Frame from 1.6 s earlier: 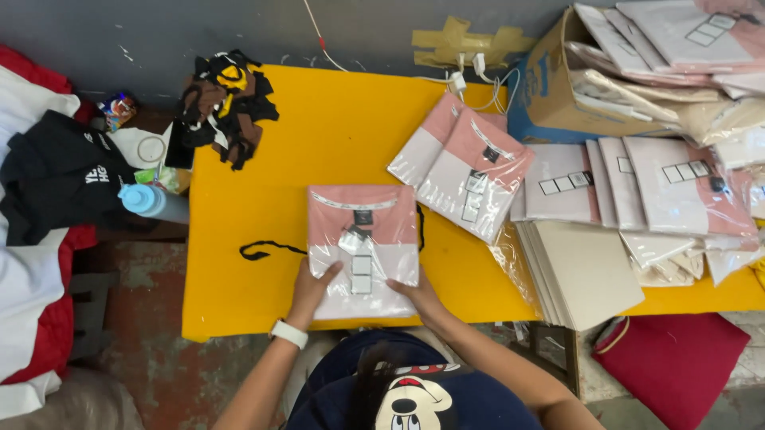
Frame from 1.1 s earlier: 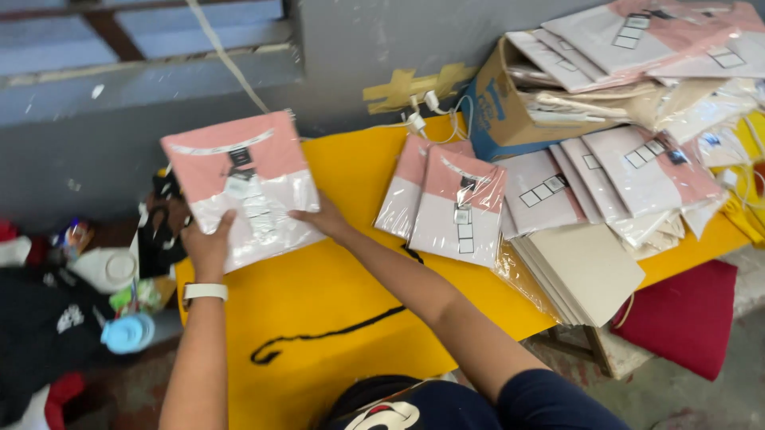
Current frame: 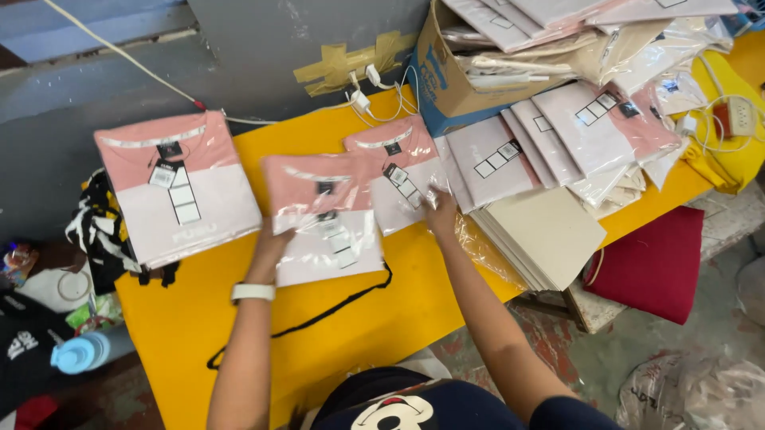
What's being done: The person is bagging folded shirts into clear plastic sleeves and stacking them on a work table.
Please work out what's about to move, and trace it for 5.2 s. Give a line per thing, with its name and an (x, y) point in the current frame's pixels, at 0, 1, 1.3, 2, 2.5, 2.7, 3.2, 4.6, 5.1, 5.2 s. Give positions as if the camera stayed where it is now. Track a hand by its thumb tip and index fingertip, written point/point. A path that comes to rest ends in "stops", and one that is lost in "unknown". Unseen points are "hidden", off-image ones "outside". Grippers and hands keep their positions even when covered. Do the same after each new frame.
small bunch of bagged pink-and-white shirts: (323, 217) (283, 169) (273, 180) (292, 180) (311, 172) (299, 166) (281, 148) stops
bagged pink-and-white shirt: (406, 191) (393, 174) (398, 166) (397, 170) (397, 172) (397, 172) (397, 172) (388, 181) (411, 170) (419, 167)
white charger with cable: (360, 103) (360, 103) (360, 103) (360, 103) (360, 103) (360, 103) (360, 103) (747, 189) hidden hidden
left hand: (301, 227)/(283, 212) (243, 202)/(240, 185) (229, 199)/(235, 185) (201, 228)/(216, 200) (266, 177)/(247, 157) (264, 168)/(244, 150) (308, 194)/(292, 157) (386, 207)/(349, 191) (400, 189)/(385, 169) (409, 183)/(390, 167)
right hand: (416, 197)/(425, 184) (381, 139)/(396, 127) (408, 127)/(421, 112) (404, 151)/(382, 161) (357, 139)/(357, 145) (326, 166)/(343, 143) (379, 123)/(371, 99) outside unknown

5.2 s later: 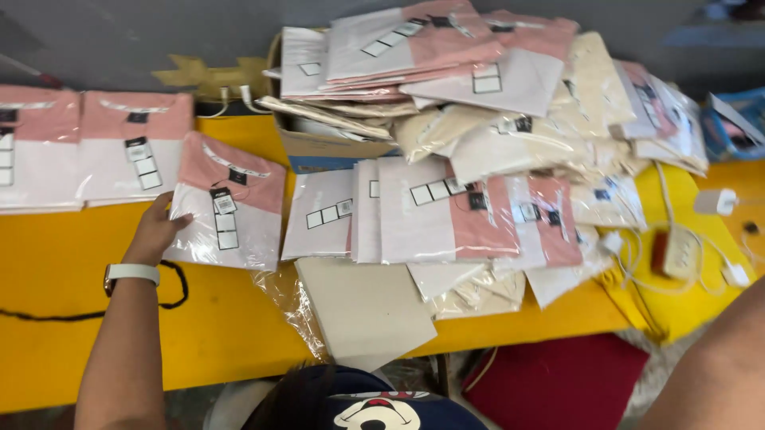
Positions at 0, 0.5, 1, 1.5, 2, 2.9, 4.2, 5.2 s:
bagged pink-and-white shirt: (229, 203) (225, 172) (233, 150) (237, 156) (244, 153) stops
black fabric strip: (78, 318) (78, 318) (78, 318) (78, 318) (78, 318) (55, 321) (200, 297) (200, 297)
bagged pink-and-white shirt: (445, 208) (445, 208) (445, 208) (445, 208) (445, 208) (459, 223) (86, 307) (122, 308)
left hand: (190, 216)/(184, 194) (186, 178)/(167, 167) (192, 163)/(184, 149) (236, 200)/(226, 187) (140, 250)/(156, 240) (34, 344)/(44, 324) (12, 316)/(3, 291) (64, 308)/(58, 276)

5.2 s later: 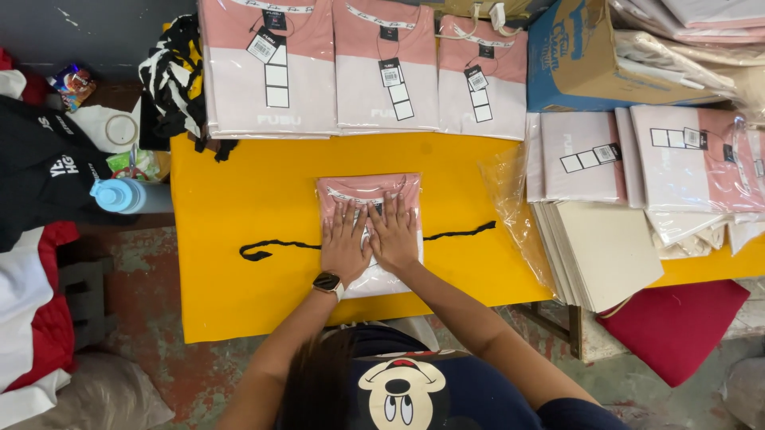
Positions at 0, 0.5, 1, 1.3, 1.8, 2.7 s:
bagged pink-and-white shirt: (369, 235) (368, 232) (361, 221) (357, 213) stops
worn wooden bench: (610, 338) (610, 338) (610, 338) (610, 338) (610, 338) (580, 394)
folded red cloth: (675, 328) (675, 328) (675, 328) (675, 328) (675, 328) (560, 362)
left hand: (366, 235)/(368, 205) (368, 236)/(369, 207) (399, 235)/(394, 212) (452, 321)/(452, 282) (445, 296)/(447, 275) (362, 351)/(383, 328)
right hand: (372, 230)/(365, 203) (374, 230)/(369, 203) (449, 304)/(443, 301) (545, 347)/(536, 346) (592, 336)/(574, 326) (470, 394)/(463, 382)

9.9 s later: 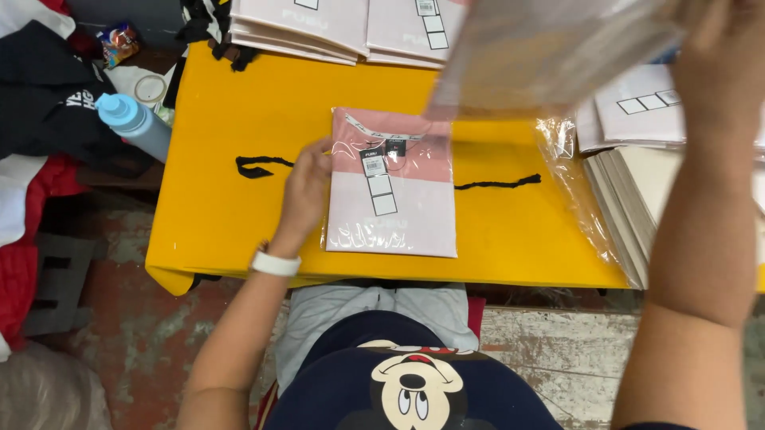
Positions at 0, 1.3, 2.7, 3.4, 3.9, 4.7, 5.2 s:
bagged pink-and-white shirt: (556, 54) (392, 168) (404, 180) hidden hidden hidden hidden
bagged pink-and-white shirt: hidden hidden (665, 96) (388, 184) stops
left hand: (327, 153)/(331, 140) (358, 143)/(351, 105) (330, 192)/(336, 168) (341, 195)/(329, 161) (373, 178)/(359, 140) (389, 182)/(380, 136) (389, 182)/(379, 140)
right hand: outside/(692, 5) (422, 159)/(441, 120) (714, 156)/(694, 125) (439, 218)/(459, 181) (433, 167)/(435, 134) (401, 156)/(388, 127) (399, 159)/(387, 130)

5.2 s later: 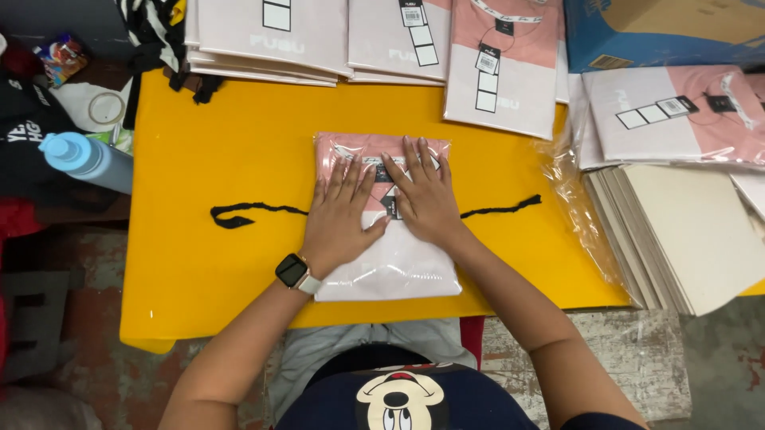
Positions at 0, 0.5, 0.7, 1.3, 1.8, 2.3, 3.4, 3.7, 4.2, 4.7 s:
bagged pink-and-white shirt: (385, 216) (387, 227) (386, 225) (385, 223) (402, 241) hidden hidden hidden hidden hidden
bagged pink-and-white shirt: (675, 113) (675, 113) (675, 113) (675, 113) (668, 120) (393, 219) stops
left hand: (387, 218)/(373, 170) (385, 223)/(372, 170) (387, 233)/(377, 184) (385, 230)/(375, 184) (371, 211)/(353, 158) (332, 220)/(315, 173) (363, 215)/(351, 177) (386, 211)/(378, 169) stops
right hand: (397, 189)/(381, 157) (393, 220)/(394, 180) (387, 229)/(385, 190) (383, 230)/(384, 192) (663, 154)/(659, 150) (490, 278)/(462, 268) (444, 214)/(445, 175) (401, 202)/(392, 164) stops

